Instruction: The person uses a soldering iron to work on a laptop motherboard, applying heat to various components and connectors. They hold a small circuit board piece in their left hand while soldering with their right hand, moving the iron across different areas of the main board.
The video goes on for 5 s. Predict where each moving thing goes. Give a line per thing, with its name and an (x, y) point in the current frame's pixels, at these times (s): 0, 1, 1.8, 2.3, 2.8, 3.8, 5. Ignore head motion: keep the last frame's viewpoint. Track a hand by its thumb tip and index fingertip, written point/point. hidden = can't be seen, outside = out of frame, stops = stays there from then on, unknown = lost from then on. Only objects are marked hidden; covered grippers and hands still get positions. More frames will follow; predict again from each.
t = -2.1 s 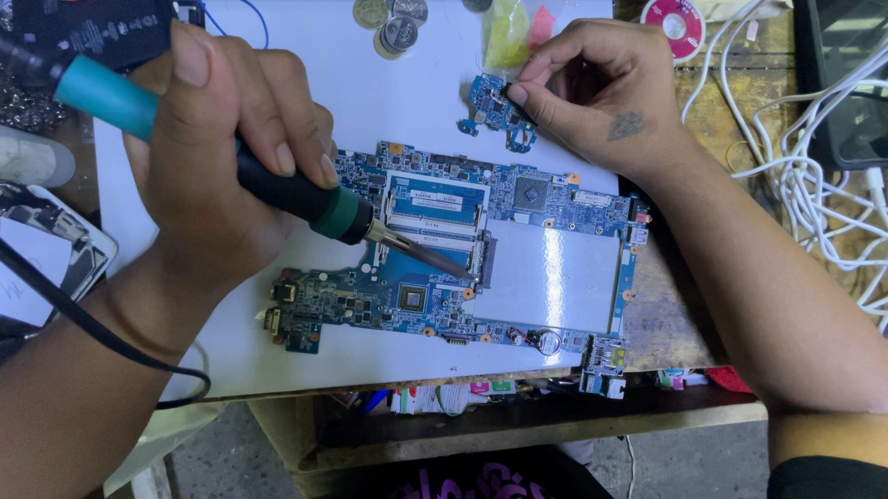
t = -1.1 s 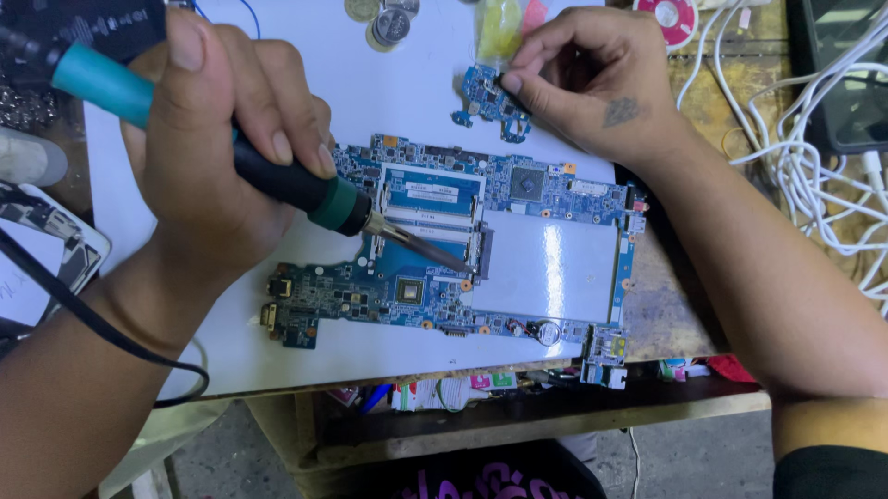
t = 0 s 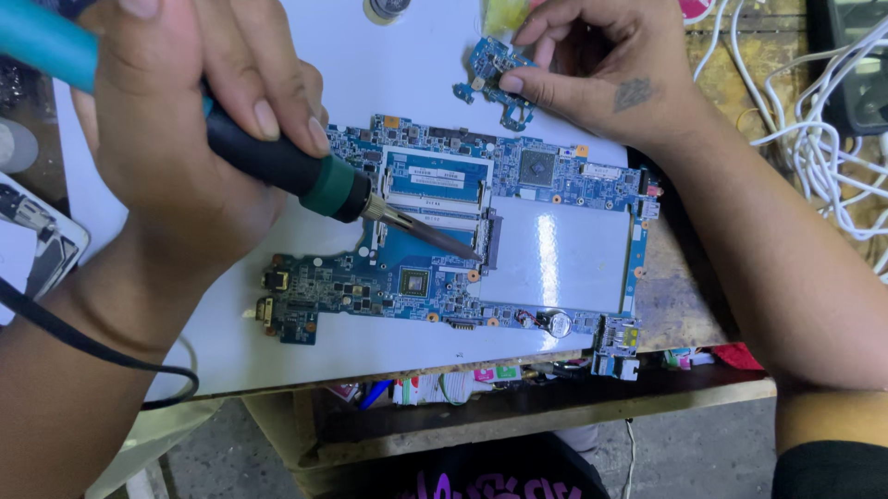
teal and black soldering iron: (289, 169) (287, 128) (279, 76) (285, 72) (291, 118) (302, 171) (284, 143)
small blue circuit board: (497, 78) (499, 71) (512, 83) (515, 82) (518, 77) (509, 88) (514, 94)
left hand: (162, 19)/(236, 138) outside/(236, 93) outside/(267, 25) outside/(266, 33) outside/(242, 81) (164, 16)/(263, 150) outside/(232, 126)
right hand: (513, 84)/(527, 47) (514, 74)/(526, 56) (549, 44)/(558, 36) (538, 88)/(542, 55) (526, 139)/(512, 84) (518, 152)/(508, 80) (525, 138)/(521, 77)

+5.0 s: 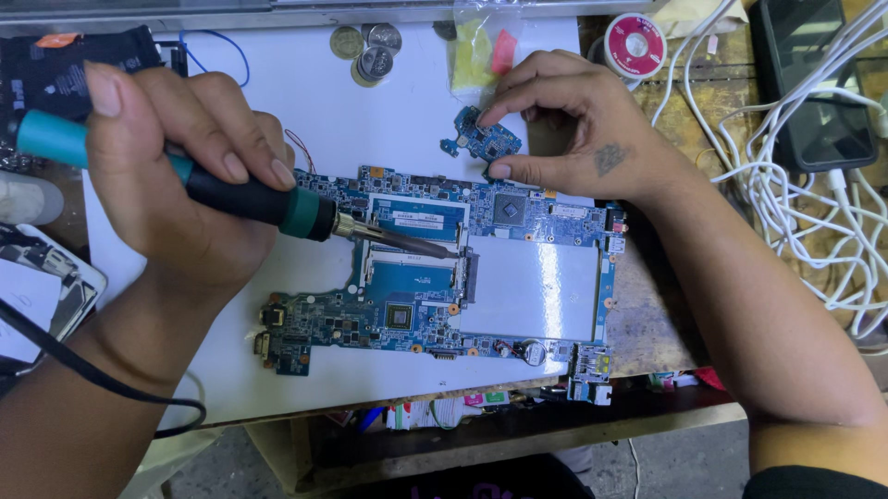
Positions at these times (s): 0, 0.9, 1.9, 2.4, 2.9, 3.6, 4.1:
teal and black soldering iron: (264, 204) (267, 206) (263, 206) (255, 198) (194, 84) (222, 97) (238, 110)
blue laptop motherboard: (437, 273) (437, 273) (437, 273) (437, 273) (437, 273) (432, 278) (452, 262)
left hand: (102, 95)/(216, 190) (122, 86)/(223, 187) (115, 89)/(210, 190) (96, 78)/(203, 175) outside/(139, 61) (77, 18)/(170, 60) (103, 25)/(188, 73)
right hand: (496, 179)/(487, 125) (493, 187)/(484, 128) (492, 173)/(488, 130) (490, 163)/(489, 128) (496, 157)/(492, 128) (524, 262)/(524, 171) (548, 237)/(536, 155)

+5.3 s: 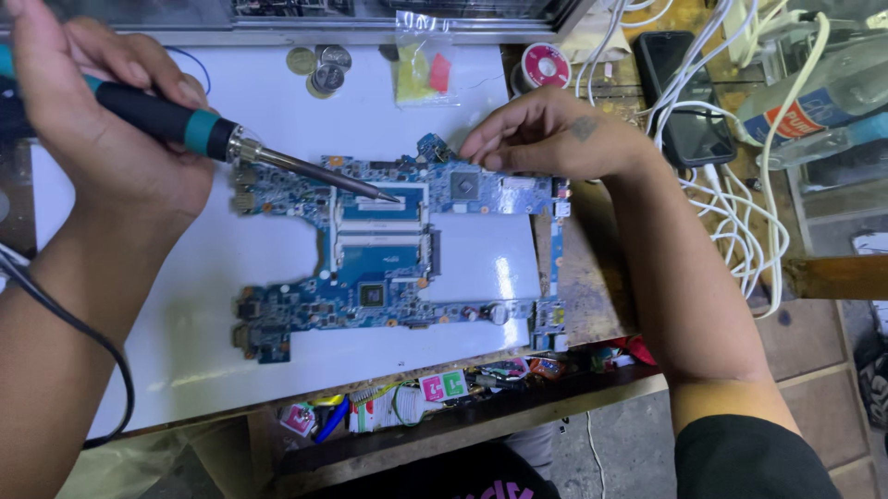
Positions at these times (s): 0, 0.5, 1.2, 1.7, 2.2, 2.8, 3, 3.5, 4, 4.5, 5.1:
teal and black soldering iron: (166, 119) (164, 100) (241, 129) (341, 154) (344, 217) (347, 221) (349, 221) (353, 215) (348, 218) stops
blue laptop motherboard: (402, 254) (384, 259) stops
left hand: (22, 26)/(127, 92) (3, 5)/(135, 71) (107, 19)/(227, 87) (280, 129)/(304, 154) (306, 207)/(304, 241) (301, 214)/(318, 242) (303, 211)/(321, 239) (314, 206)/(321, 242) (311, 204)/(319, 241) (301, 198)/(314, 238) (297, 183)/(308, 236)
right hand: (496, 166)/(467, 152) (476, 174)/(450, 145) (467, 158)/(463, 137) (465, 134)/(486, 132) (462, 139)/(485, 130) (459, 143)/(483, 134) (458, 144)/(484, 133) (459, 151)/(480, 133) (489, 192)/(461, 137) stops

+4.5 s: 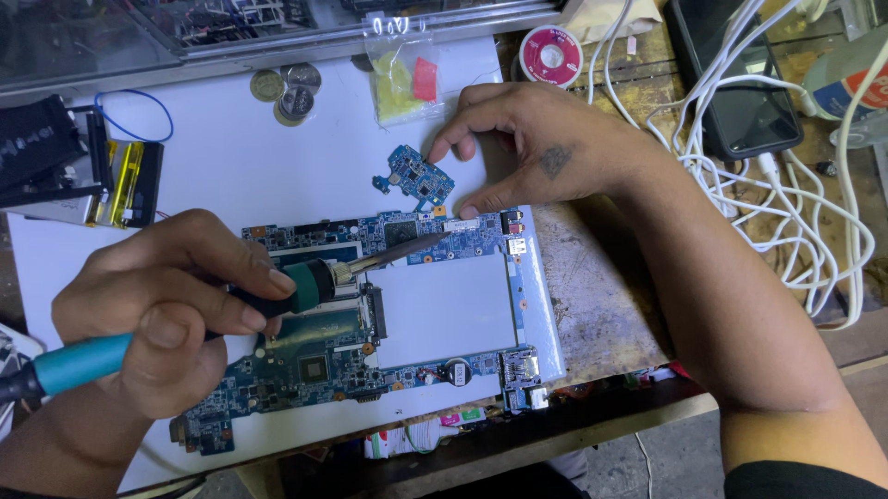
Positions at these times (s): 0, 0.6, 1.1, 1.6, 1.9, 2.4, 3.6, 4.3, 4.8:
teal and black soldering iron: (268, 298) (268, 293) (251, 273) (264, 291) (266, 291) (257, 274) (256, 266) (280, 297) (281, 299)
left hand: (176, 311)/(244, 315) (177, 287)/(239, 311) (141, 229)/(210, 285) (164, 265)/(227, 302) (170, 277)/(229, 306) (161, 227)/(220, 284) (159, 221)/(220, 279) (193, 289)/(251, 308) (198, 306)/(254, 322)

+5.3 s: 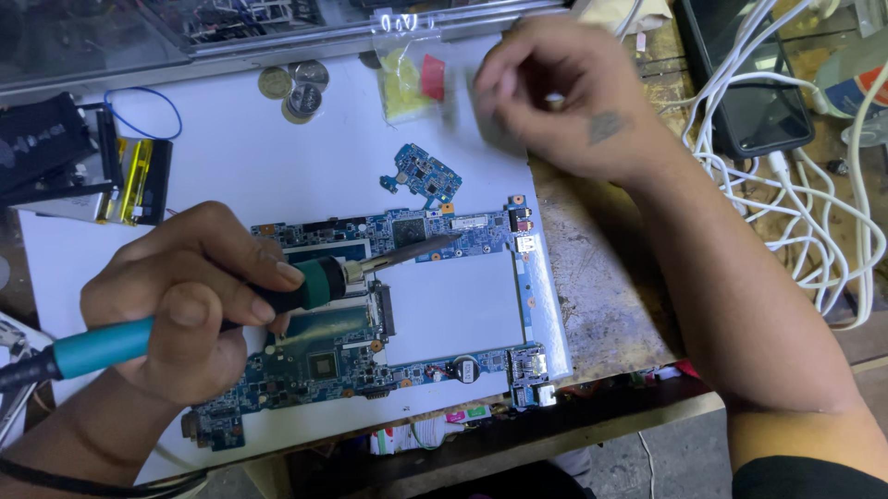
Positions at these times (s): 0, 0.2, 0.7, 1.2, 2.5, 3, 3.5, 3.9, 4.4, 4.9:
teal and black soldering iron: (282, 294) (287, 293) (261, 294) (133, 203) (93, 131) (88, 140) (85, 146) (92, 144) (99, 150) (108, 145)
thin solder wire: hidden hidden hidden hidden hidden hidden (481, 123) (493, 126) (472, 134) (475, 158)
left hand: (192, 287)/(253, 308) (193, 291)/(253, 308) (145, 287)/(216, 300) outside/(87, 224) outside/(63, 133) outside/(64, 120) outside/(43, 135) outside/(59, 144) outside/(44, 136) outside/(49, 141)
right hand: (493, 109)/(492, 96) (499, 114)/(496, 88) (489, 106)/(495, 93) (500, 122)/(503, 109) (522, 103)/(516, 104) (502, 132)/(497, 122) (511, 109)/(491, 122) (529, 112)/(517, 115) (479, 137)/(492, 124) (491, 163)/(482, 146)

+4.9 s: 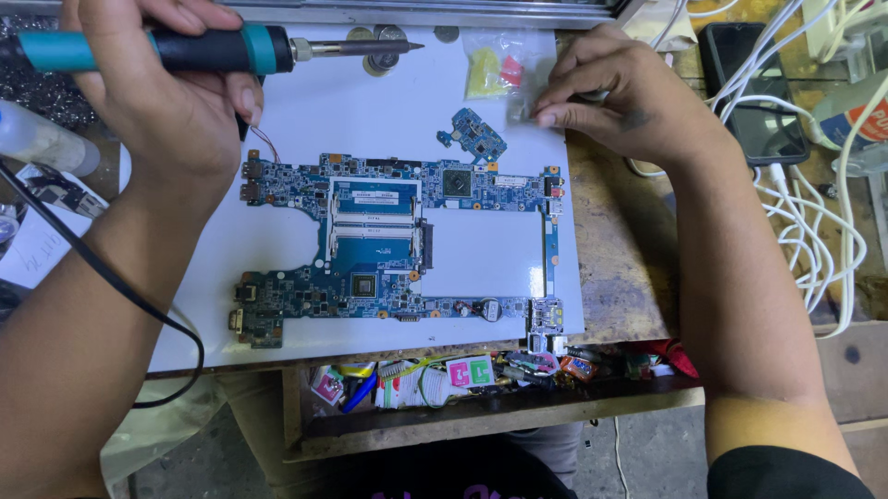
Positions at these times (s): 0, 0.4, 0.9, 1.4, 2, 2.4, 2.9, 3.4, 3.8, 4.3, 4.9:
teal and black soldering iron: (223, 50) (235, 63) (250, 81) (321, 138) (352, 164) (355, 164) (362, 167) (368, 170) stops
thin solder wire: (529, 123) (528, 130) (525, 135) (523, 163) (513, 173) stops
left hand: outside/(175, 36) (106, 18)/(187, 63) (121, 17)/(200, 77) (237, 71)/(278, 127) (288, 121)/(313, 170) (297, 121)/(319, 172) (309, 127)/(329, 178) (321, 137)/(337, 182) (319, 132)/(337, 180) (322, 130)/(337, 180) (328, 134)/(341, 181)
right hand: (543, 129)/(537, 112) (552, 149)/(539, 124) (557, 139)/(541, 127) (551, 166)/(537, 152) (539, 183)/(537, 167) (536, 185)/(527, 169) (536, 187)/(524, 173) (536, 185)/(531, 171) (536, 188)/(528, 172) (529, 189)/(523, 175) (528, 187)/(524, 174)

